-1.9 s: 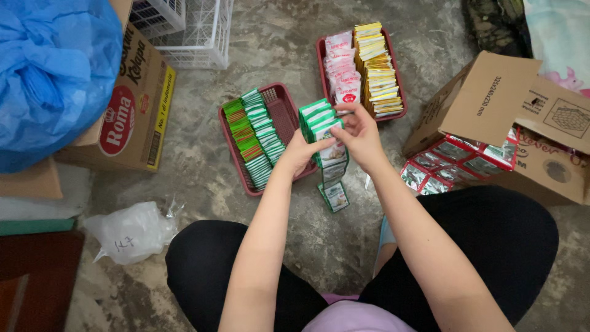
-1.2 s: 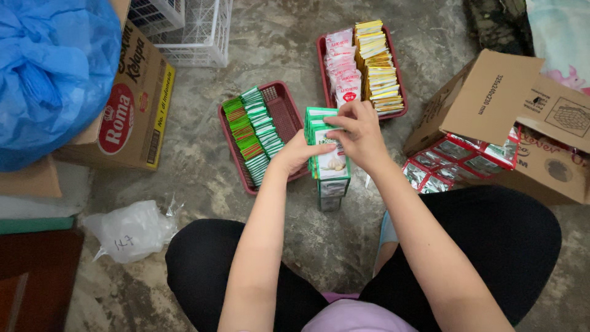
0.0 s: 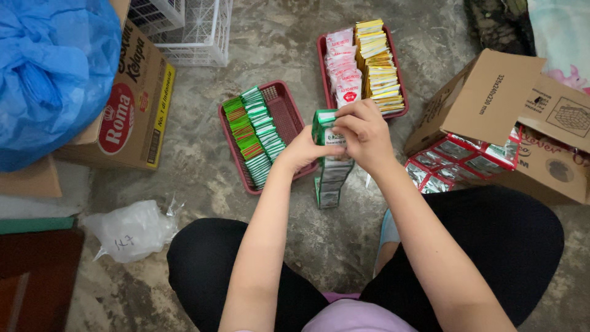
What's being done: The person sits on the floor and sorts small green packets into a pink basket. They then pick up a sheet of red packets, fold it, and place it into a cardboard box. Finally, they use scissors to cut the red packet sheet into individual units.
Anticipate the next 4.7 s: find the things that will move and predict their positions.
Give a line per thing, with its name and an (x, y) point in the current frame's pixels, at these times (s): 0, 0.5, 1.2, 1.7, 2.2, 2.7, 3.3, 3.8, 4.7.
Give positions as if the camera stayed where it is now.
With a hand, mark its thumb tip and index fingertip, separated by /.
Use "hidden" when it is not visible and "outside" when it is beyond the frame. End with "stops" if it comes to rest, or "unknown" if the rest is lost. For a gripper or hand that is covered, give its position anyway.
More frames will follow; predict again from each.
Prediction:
strip of green and white packets: (332, 148) (337, 148) (343, 152) (283, 123) (317, 121) (316, 128) (311, 124) (292, 131) (299, 142)
left hand: (342, 153)/(344, 137) (349, 159)/(351, 144) (354, 164)/(356, 149) (226, 101)/(231, 97) (293, 111)/(293, 104) (302, 111)/(307, 111) (301, 111)/(304, 109) (269, 112)/(275, 115) (293, 124)/(296, 122)
right hand: (335, 131)/(339, 126) (345, 123)/(346, 121) (345, 129)/(348, 122) (339, 145)/(338, 142) (331, 123)/(331, 123) (323, 136)/(326, 135) (315, 144)/(320, 100) (328, 140)/(329, 124) (299, 160)/(298, 143)

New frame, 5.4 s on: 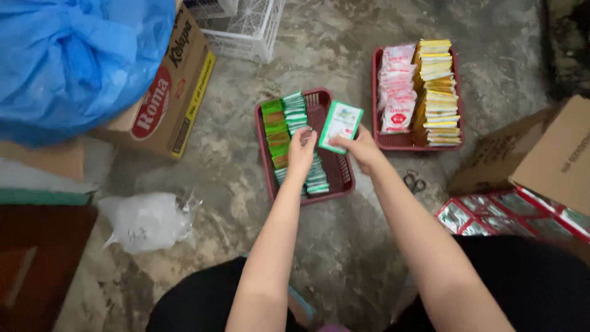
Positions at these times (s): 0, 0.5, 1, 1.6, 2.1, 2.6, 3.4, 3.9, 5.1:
strip of green and white packets: (340, 126) (326, 105) (319, 102) (241, 115) stops
pink basket of green packets: (304, 148) (304, 148) (304, 148) (304, 148) (300, 145) (285, 148) (232, 138) (218, 150) (218, 150)
pink basket of yellow and pink packets: (418, 97) (418, 97) (418, 97) (418, 97) (418, 97) (418, 97) (412, 101) (312, 133) (292, 142)
left hand: (315, 133)/(311, 127) (321, 128)/(304, 109) (325, 126)/(303, 102) (325, 129)/(304, 103) (334, 164)/(312, 131) (295, 208)/(281, 175) (283, 181)/(264, 152) (287, 169)/(273, 149) (352, 222)/(357, 211)
right hand: (333, 143)/(339, 125) (327, 119)/(331, 91) (326, 108)/(326, 80) (326, 101)/(341, 79) (331, 159)/(347, 133) (324, 180)/(327, 158) (364, 145)/(368, 133) (295, 193)/(286, 180) (412, 216)/(411, 205)

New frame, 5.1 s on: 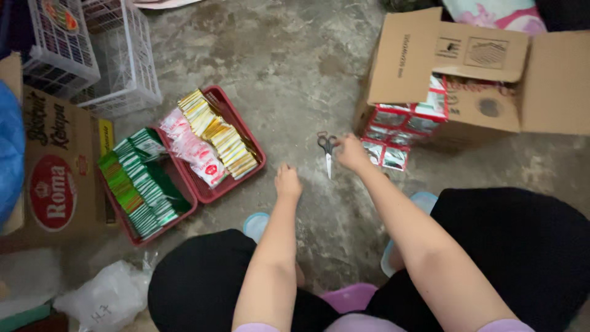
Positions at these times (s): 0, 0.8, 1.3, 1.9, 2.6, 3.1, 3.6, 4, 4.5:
black-handled scissors: (328, 152) (333, 126) (335, 139) (413, 186) (432, 197) stops
Royco cardboard box: (461, 83) (461, 83) (461, 83) (461, 83) (461, 83) (461, 83) (459, 88) (458, 89) (480, 86)
left hand: (294, 181)/(295, 171) (302, 164)/(299, 163) (317, 156)/(315, 155) (397, 161)/(401, 151) (466, 149)/(473, 142) (448, 135)/(451, 119) (410, 111)/(395, 87) (383, 108)/(363, 102) (378, 104)/(374, 104)
right hand: (339, 152)/(334, 143) (335, 134)/(338, 119) (342, 145)/(342, 133) (406, 189)/(414, 165) (443, 171)/(457, 151) (458, 150)/(474, 127) (462, 148)/(475, 119) (457, 149)/(473, 118) (453, 120)/(455, 118)

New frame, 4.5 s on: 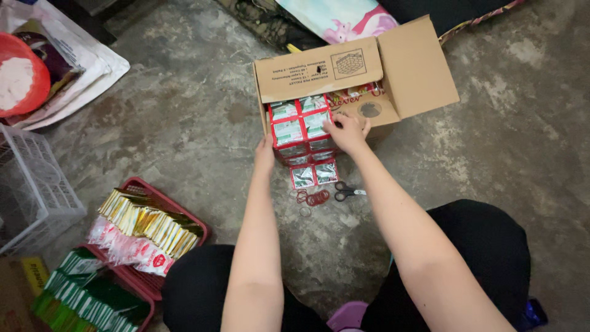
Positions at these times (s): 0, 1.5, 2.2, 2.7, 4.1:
sheet of red packets: (302, 132) (385, 138) outside outside outside
left hand: (269, 134)/(269, 134) (338, 132)/(336, 127) outside outside outside
right hand: (325, 125)/(329, 122) (425, 153)/(424, 146) outside outside (539, 323)/(550, 309)

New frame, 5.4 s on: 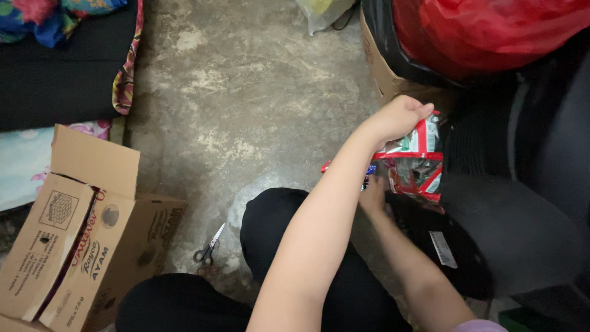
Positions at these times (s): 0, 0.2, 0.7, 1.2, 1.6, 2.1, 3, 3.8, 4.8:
sheet of red packets: (408, 155) (402, 144) (366, 141) (437, 149) (420, 137) (410, 151) (71, 331) outside outside
left hand: (432, 107)/(428, 123) (424, 98)/(419, 116) (373, 106)/(364, 118) (436, 95)/(426, 108) (439, 99)/(429, 108) (428, 97)/(411, 104) (45, 309)/(49, 297) outside outside
right hand: (354, 182)/(365, 170) (329, 192)/(334, 181) (330, 188)/(331, 168) (362, 186)/(367, 170) (363, 193)/(370, 172) (348, 195)/(354, 184) (229, 202)/(224, 190) outside (78, 322)/(79, 316)

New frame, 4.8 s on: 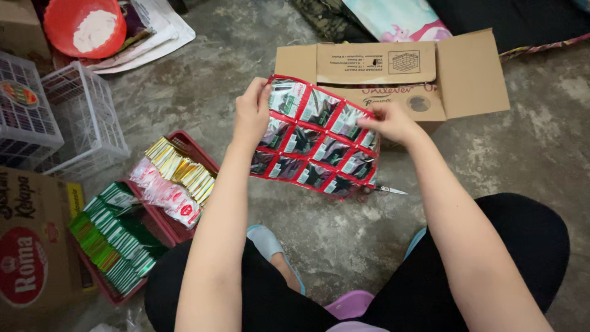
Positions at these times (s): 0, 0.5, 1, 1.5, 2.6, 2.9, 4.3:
sheet of red packets: (313, 136) (295, 133) (297, 141) (297, 140) (331, 138) (303, 139) (320, 82)
left hand: (268, 86)/(269, 87) (231, 95)/(231, 95) (224, 101)/(226, 104) (223, 101)/(227, 105) (325, 133)/(317, 115) (287, 116)/(293, 107) (284, 106)/(278, 83)
right hand: (362, 125)/(363, 123) (366, 144)/(370, 144) (369, 132)/(369, 134) (371, 131)/(374, 132) (330, 128)/(323, 122) (343, 133)/(355, 103) (359, 118)/(363, 96)

